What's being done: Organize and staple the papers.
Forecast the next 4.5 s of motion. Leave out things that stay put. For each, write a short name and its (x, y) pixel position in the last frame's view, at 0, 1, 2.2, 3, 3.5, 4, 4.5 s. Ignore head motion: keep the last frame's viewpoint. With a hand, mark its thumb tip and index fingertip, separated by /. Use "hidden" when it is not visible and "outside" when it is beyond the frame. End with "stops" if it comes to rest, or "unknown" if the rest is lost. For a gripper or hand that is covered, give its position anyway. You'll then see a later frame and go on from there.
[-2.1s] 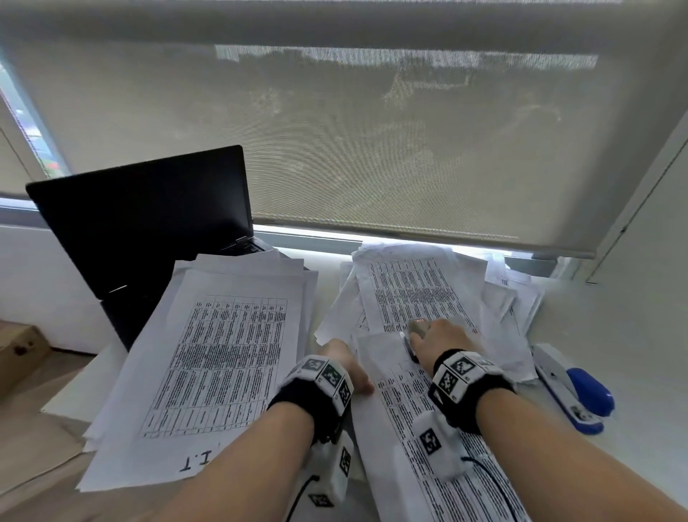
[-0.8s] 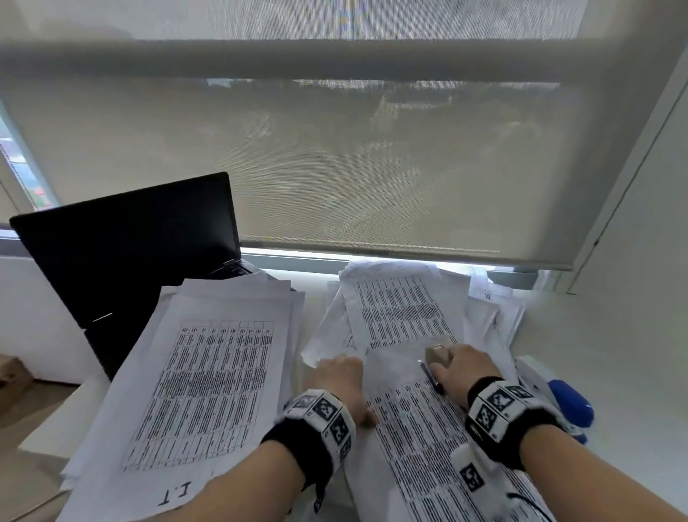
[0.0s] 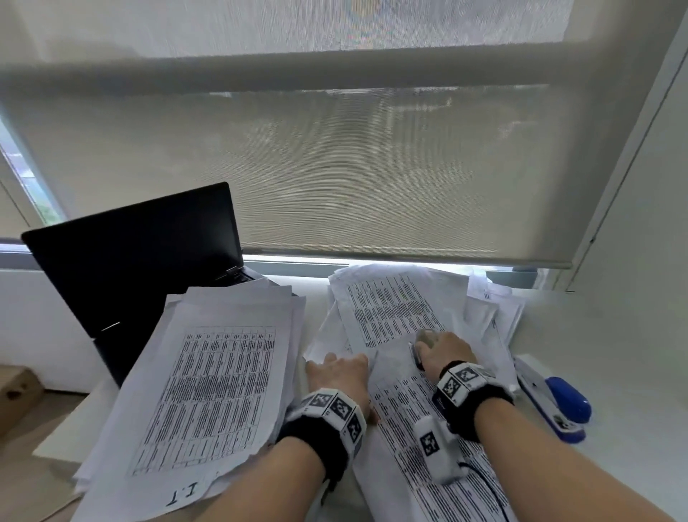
grey metal stapler: (424, 347) (423, 344) (421, 343) (423, 324) (507, 404) outside outside
printed paper set marked TASK LIST: (421, 441) (426, 437) (420, 431) (425, 428) (442, 453) (480, 479) (501, 487)
left hand: (368, 402)/(362, 373) (368, 416)/(370, 359) (404, 399)/(401, 339) (396, 390)/(375, 329) (353, 371)/(356, 361) (404, 373)/(404, 370) (433, 363)/(435, 355)
right hand: (420, 345)/(419, 352) (418, 339)/(422, 340) (416, 337)/(421, 334) (418, 319)/(424, 328) (492, 400)/(499, 394) outside outside

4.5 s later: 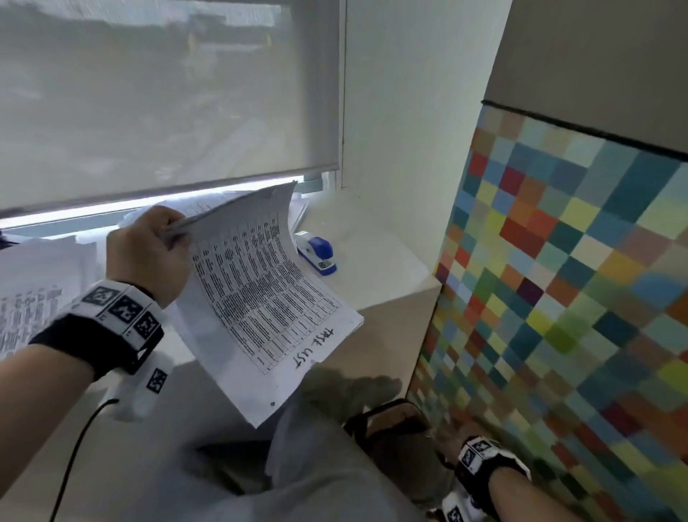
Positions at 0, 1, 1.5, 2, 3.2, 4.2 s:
blue and white stapler: (316, 253) (316, 253) (313, 254) (284, 217) (248, 176) (266, 178)
grey metal stapler: (376, 320) (361, 250) hidden hidden hidden hidden
printed paper set marked TASK LIST: (258, 301) (241, 288) (228, 290) (225, 290) (207, 212) (214, 203)
left hand: (183, 231)/(183, 226) (158, 219)/(159, 221) (141, 239)/(136, 240) (140, 240)/(131, 236) (143, 192)/(133, 185) (153, 180)/(129, 171)
right hand: (426, 440)/(449, 428) (358, 239)/(375, 252) (296, 242)/(318, 239) (277, 219)/(277, 215) (236, 183)/(240, 170) (260, 192)/(259, 181)

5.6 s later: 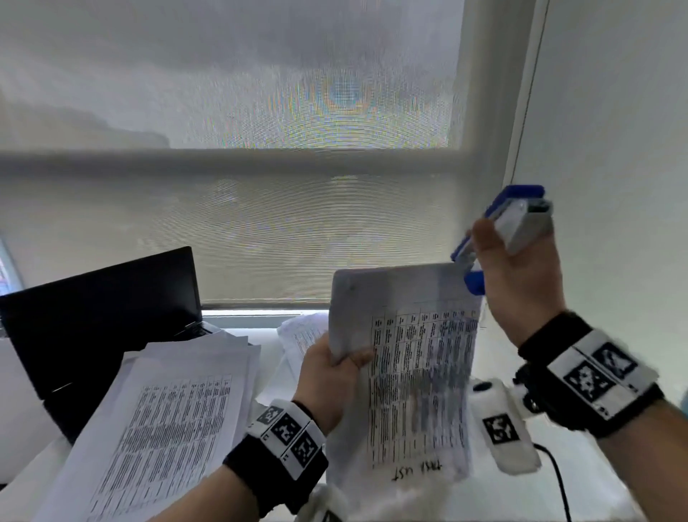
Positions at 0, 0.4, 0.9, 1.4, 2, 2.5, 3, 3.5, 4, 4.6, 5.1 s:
blue and white stapler: (505, 231) (417, 238) (387, 237) (444, 377) (438, 391) (449, 371) stops
grey metal stapler: hidden (503, 414) (503, 414) hidden hidden hidden (504, 396) (373, 396) (338, 403) (317, 387) (324, 367)
printed paper set marked TASK LIST: (409, 382) (428, 398) (421, 399) (200, 419) (175, 440) stops
printed paper set with table: (308, 339) (308, 339) (308, 339) (308, 339) (308, 339) (348, 285) (342, 360) (306, 390) (271, 365) (270, 348) (261, 353)
left hand: (367, 354)/(368, 343) (389, 357)/(383, 347) (378, 358)/(376, 347) (175, 349)/(167, 338) (340, 425)/(342, 394) (323, 401)/(321, 405) (354, 456)/(344, 422) (321, 485)/(312, 408) (322, 471)/(305, 393) (327, 472)/(307, 393) (320, 466)/(306, 397)
right hand: (473, 213)/(496, 210) (402, 208)/(414, 230) (364, 208)/(376, 223) (417, 358)/(433, 370) (433, 368)/(440, 376) (455, 349)/(458, 358) (500, 397)/(512, 388) (380, 405)/(362, 377) (337, 401)/(337, 379) (314, 384)/(321, 385) (321, 365)/(327, 361)

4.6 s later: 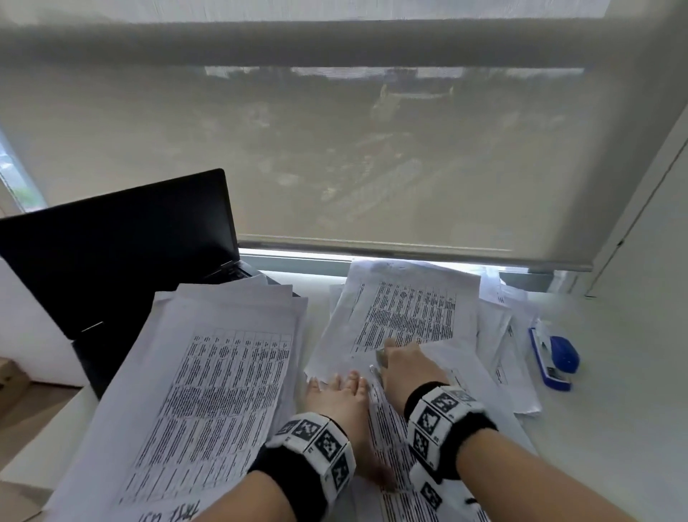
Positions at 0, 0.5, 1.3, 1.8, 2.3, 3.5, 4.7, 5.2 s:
grey metal stapler: (382, 363) (390, 338) (405, 360) (404, 357) (421, 337) (473, 340) hidden hidden
printed paper set with table: (414, 447) (399, 441) (408, 434) (412, 427) (416, 433) (439, 435) outside outside
left hand: (396, 474)/(366, 365) (385, 462)/(365, 369) (395, 429)/(372, 367) (389, 411)/(362, 346) (396, 419)/(369, 357) (391, 410)/(371, 354) (490, 424)/(496, 436) (482, 416)/(496, 427)
right hand: (378, 358)/(385, 357) (386, 334)/(392, 328) (398, 358)/(404, 345) (400, 358)/(401, 353) (416, 333)/(423, 319) (458, 336)/(467, 323) outside outside

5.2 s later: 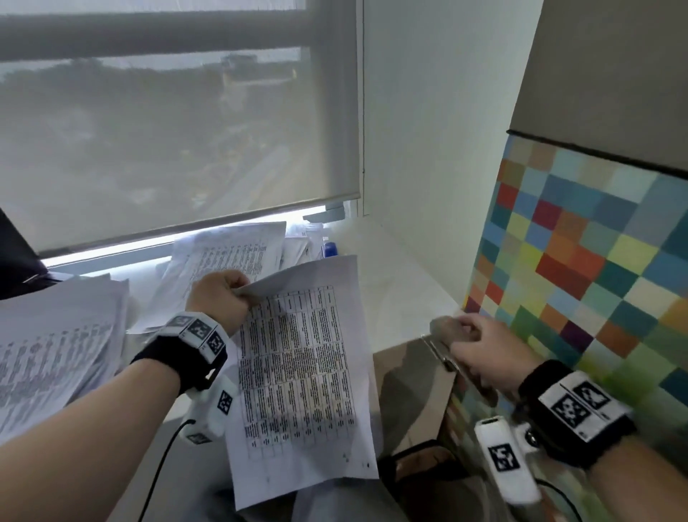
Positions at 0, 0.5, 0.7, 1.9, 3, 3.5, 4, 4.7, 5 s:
blue and white stapler: (330, 249) (330, 249) (330, 249) (285, 274) (248, 225) (246, 167) (260, 203) (172, 49) (125, 52)
grey metal stapler: (454, 347) (335, 270) (309, 266) stops
printed paper set with table: (301, 377) (257, 347) (250, 333) (239, 338) (200, 312) (211, 241) (227, 241) (262, 265) (250, 260)
left hand: (251, 298)/(255, 299) (196, 285)/(190, 291) (191, 276)/(181, 279) (180, 300)/(167, 296) (120, 264)/(121, 255) (196, 228)/(169, 221) (188, 247)/(171, 240) (202, 249)/(205, 241) (196, 242)/(193, 225)
right hand: (450, 346)/(446, 334) (356, 275)/(372, 287) (330, 244)/(341, 230) (290, 299)/(284, 266) (264, 259)/(243, 232) (251, 202)/(240, 162) (265, 239)/(263, 201) (132, 34)/(179, 33) (73, 28)/(135, 45)

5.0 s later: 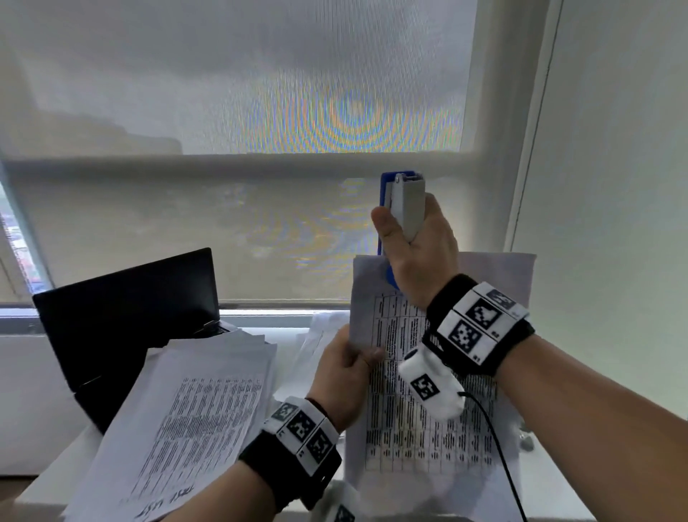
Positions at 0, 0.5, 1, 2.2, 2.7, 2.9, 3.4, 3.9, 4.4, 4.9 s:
blue and white stapler: (401, 221) (396, 244) (380, 271) (427, 361) (440, 361) (448, 364) stops
grey metal stapler: (526, 437) (526, 437) (526, 437) (526, 437) (526, 437) (526, 437) (434, 351) (357, 350) (286, 352) (313, 355)
printed paper set with table: (432, 382) (384, 399) (374, 416) (203, 408) stops
printed paper set with table: (323, 344) (323, 344) (323, 344) (323, 344) (353, 329) (355, 335) (372, 410) (370, 419) (373, 439) (381, 464)
left hand: (380, 349)/(380, 333) (348, 345)/(348, 348) (338, 360)/(338, 372) (337, 413)/(346, 384) (340, 388)/(342, 393) (343, 391)/(344, 388) (357, 470)/(340, 443) (299, 495)/(295, 414) (334, 513)/(341, 512) (351, 466)/(335, 393)
right hand: (378, 207)/(393, 207) (380, 227)/(386, 227) (370, 255)/(374, 254) (426, 354)/(436, 361) (446, 353)/(452, 358) (447, 346)/(452, 352) (479, 408)/(492, 415) (459, 395)/(458, 388) (430, 405)/(425, 397) (380, 412)/(382, 391)

